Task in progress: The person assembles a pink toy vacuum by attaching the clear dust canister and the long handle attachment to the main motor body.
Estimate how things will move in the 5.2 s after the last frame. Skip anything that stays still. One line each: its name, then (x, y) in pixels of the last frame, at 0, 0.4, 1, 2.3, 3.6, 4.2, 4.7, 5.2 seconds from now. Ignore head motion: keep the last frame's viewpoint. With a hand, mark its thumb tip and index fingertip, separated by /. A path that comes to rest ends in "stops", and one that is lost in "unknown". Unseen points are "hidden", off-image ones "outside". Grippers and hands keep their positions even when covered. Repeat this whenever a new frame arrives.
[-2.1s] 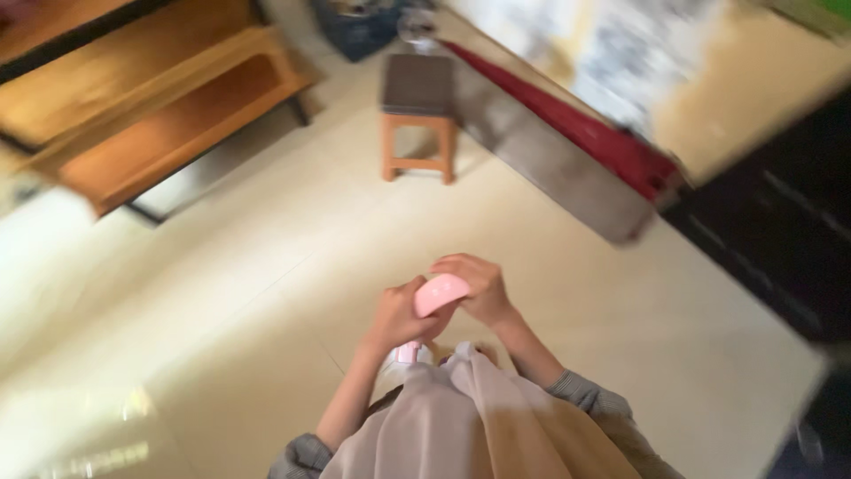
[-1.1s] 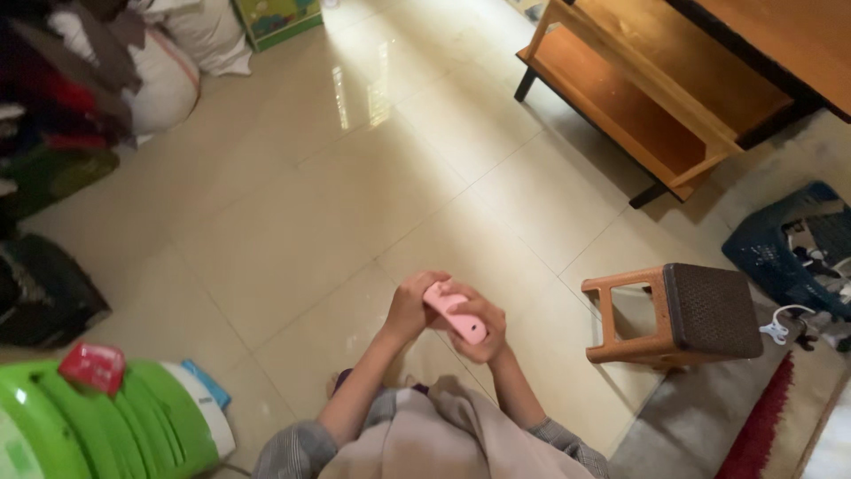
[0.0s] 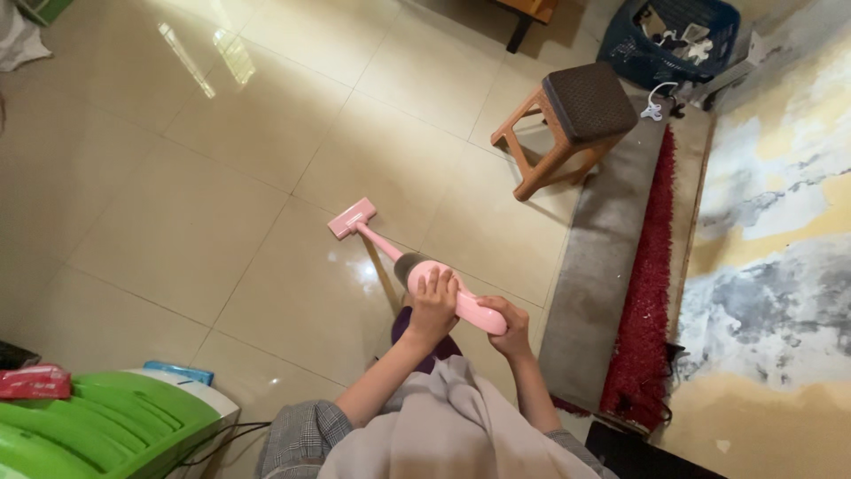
pink toy vacuum: (419, 274) (422, 264) (418, 213) (197, 220) (285, 101) (295, 92) (173, 78) outside
left hand: (452, 300)/(452, 276) (454, 287)/(451, 264) (448, 235)/(442, 207) (210, 212)/(182, 224) (294, 80)/(282, 97) (304, 72)/(300, 84) (173, 63)/(159, 70) outside
right hand: (486, 315)/(482, 301) (490, 292)/(485, 279) (483, 235)/(473, 220) (214, 221)/(166, 229) (302, 110)/(284, 130) (313, 98)/(294, 123) (196, 99)/(164, 107) (19, 39)/outside

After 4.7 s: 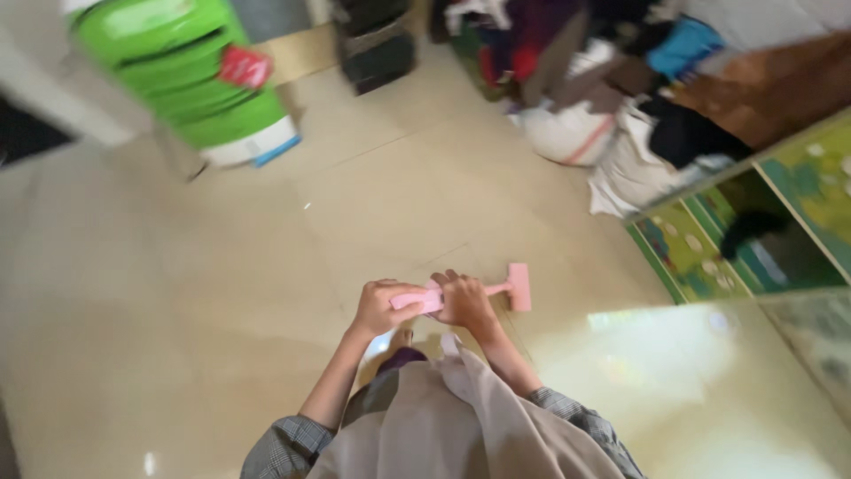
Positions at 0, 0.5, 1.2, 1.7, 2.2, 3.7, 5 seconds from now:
pink toy vacuum: (433, 299) (552, 212) (696, 192) (752, 296) (668, 382) outside outside
left hand: (420, 304)/(420, 290) (544, 201)/(548, 193) (702, 166)/(719, 171) (781, 253)/(790, 263) (697, 356)/(695, 369) outside outside
right hand: (428, 309)/(433, 280) (533, 221)/(557, 205) (671, 190)/(697, 202) (713, 287)/(742, 309) (652, 364)/(662, 402) outside outside

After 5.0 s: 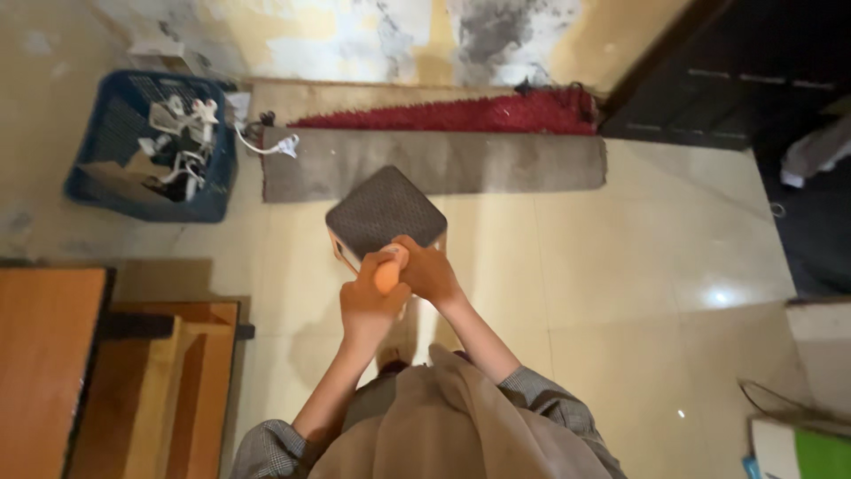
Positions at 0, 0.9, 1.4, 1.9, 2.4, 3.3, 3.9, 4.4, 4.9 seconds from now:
pink toy vacuum: (391, 263) (443, 148) (480, 332) (454, 379) (320, 353) outside outside outside (241, 451)
left hand: (403, 287)/(392, 259) (472, 128)/(443, 113) (547, 329)/(537, 353) (507, 365)/(511, 387) (379, 325)/(348, 337) (352, 470)/outside outside outside (179, 433)/(204, 436)
right hand: (391, 270)/(391, 254) (451, 166)/(424, 170) (475, 326)/(435, 339) (443, 361)/(411, 382) (342, 341)/(293, 342) (341, 460)/outside outside outside (236, 442)/(291, 439)

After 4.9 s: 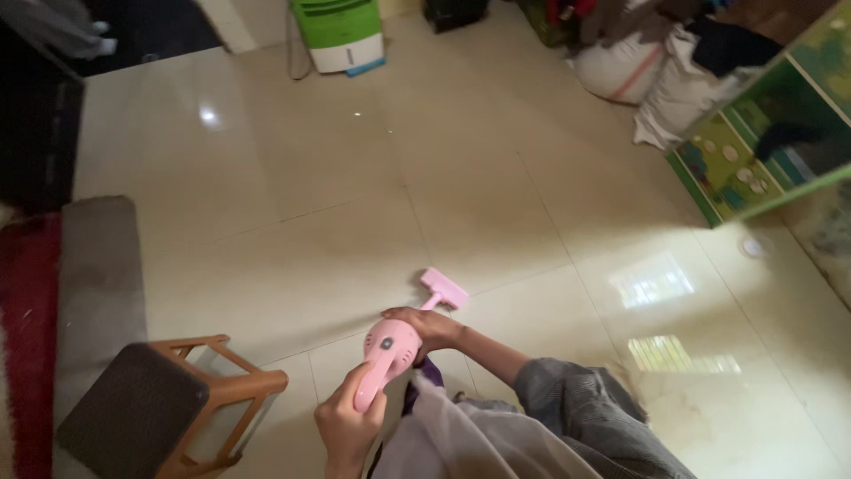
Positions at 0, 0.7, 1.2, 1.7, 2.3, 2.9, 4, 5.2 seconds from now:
pink toy vacuum: (395, 342) (436, 327) (435, 311) (429, 320) (404, 337) (411, 222) outside outside
left hand: (375, 388)/(369, 362) (445, 366)/(438, 339) (453, 353)/(441, 326) (437, 373)/(427, 341) (413, 386)/(407, 358) (414, 248)/(406, 229) (547, 5)/outside outside
right hand: (412, 365)/(388, 314) (436, 349)/(439, 293) (441, 349)/(435, 293) (428, 351)/(425, 295) (409, 361)/(401, 312) (414, 246)/(409, 208) (525, 6)/outside outside

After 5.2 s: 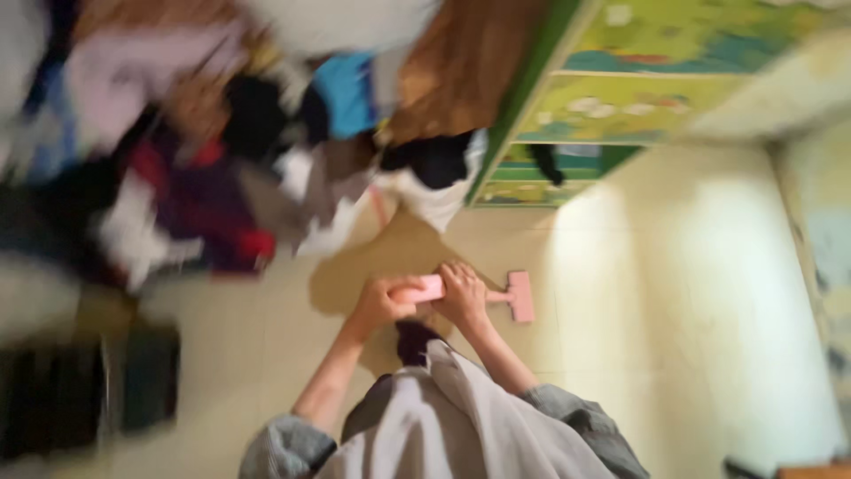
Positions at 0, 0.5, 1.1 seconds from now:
pink toy vacuum: (436, 287) (555, 299) (608, 439)
left hand: (411, 303)/(417, 284) (533, 284)/(557, 284) (575, 393)/(603, 410)
right hand: (428, 290)/(437, 275) (535, 292)/(563, 292) (595, 407)/(627, 436)

